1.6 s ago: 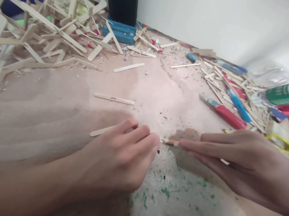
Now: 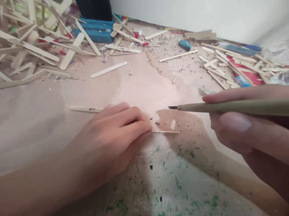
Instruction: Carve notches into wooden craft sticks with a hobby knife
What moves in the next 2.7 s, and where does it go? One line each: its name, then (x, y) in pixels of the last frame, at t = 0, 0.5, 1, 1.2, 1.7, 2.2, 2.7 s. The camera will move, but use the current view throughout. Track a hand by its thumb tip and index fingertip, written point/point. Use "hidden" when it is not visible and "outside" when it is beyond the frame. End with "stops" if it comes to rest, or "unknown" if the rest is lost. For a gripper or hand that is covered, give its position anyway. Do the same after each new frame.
hobby knife with pale olive handle: (221, 108) (182, 114) (173, 116) (169, 119) (171, 117) (180, 118) (173, 127)
left hand: (146, 129)/(149, 135) (144, 122)/(147, 130) (141, 122)/(147, 129) (135, 123)/(148, 128) (129, 124)/(152, 125) (140, 130)/(144, 139) (138, 128)/(145, 138)

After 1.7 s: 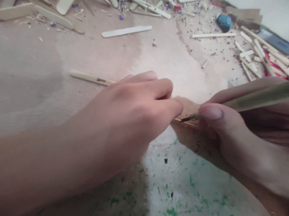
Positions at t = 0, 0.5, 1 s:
hobby knife with pale olive handle: (226, 107) (230, 111) (230, 121)
notched wooden craft stick: (177, 121) (181, 128) (181, 128)
left hand: (151, 109)/(176, 115) (165, 118)/(162, 130) (164, 116)/(163, 129)
right hand: (185, 112)/(204, 114) (224, 109)/(215, 112) (212, 132)/(214, 118)

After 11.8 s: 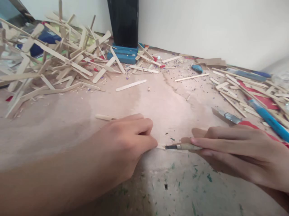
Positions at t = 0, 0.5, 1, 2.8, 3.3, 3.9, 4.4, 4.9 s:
hobby knife with pale olive handle: (193, 147) (194, 147) (195, 150) (195, 153) (194, 154) (194, 155) (194, 158) (192, 156)
notched wooden craft stick: (162, 148) (160, 147) (161, 148) (163, 151) (163, 151) (164, 151) (165, 155) (167, 157)
left hand: (143, 137)/(150, 155) (146, 135)/(148, 154) (139, 137)/(147, 156) (144, 142)/(143, 167) (142, 141)/(141, 168) (139, 146)/(145, 167) (141, 141)/(147, 163) (139, 142)/(143, 168)
right hand: (210, 152)/(189, 141) (208, 152)/(189, 141) (209, 152)/(187, 142) (217, 155)/(186, 144) unknown

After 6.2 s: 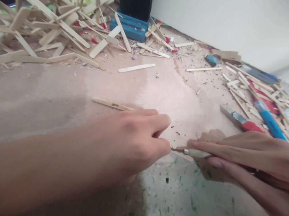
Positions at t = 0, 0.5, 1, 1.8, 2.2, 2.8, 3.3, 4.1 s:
hobby knife with pale olive handle: (202, 154) (199, 153) (196, 154) (202, 155) (201, 157) (196, 155) (196, 160) (201, 156)
notched wooden craft stick: (174, 152) (175, 153) (175, 154) (174, 153) (176, 155) (175, 154) (167, 148) (169, 149)
left hand: (138, 138)/(144, 162) (139, 135)/(147, 161) (141, 137)/(147, 160) (141, 139)/(146, 158) (142, 138)/(145, 160) (140, 139)/(144, 159) (151, 129)/(153, 150) (152, 130)/(152, 150)
right hand: (213, 156)/(188, 147) (217, 156)/(194, 148) (237, 176)/(206, 147) (217, 158)/(190, 144) (215, 159)/(191, 148) (216, 155)/(191, 148) (214, 168)/(191, 148) (208, 158)/(190, 145)

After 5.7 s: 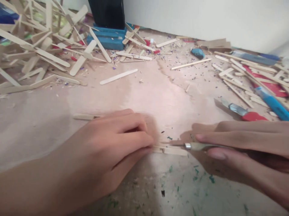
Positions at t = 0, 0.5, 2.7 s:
hobby knife with pale olive handle: (202, 146) (193, 151) (190, 154)
left hand: (150, 139)/(148, 157) (140, 141)/(144, 160) unknown
right hand: (207, 153)/(191, 135) (205, 156)/(180, 143) (203, 163)/(184, 154)

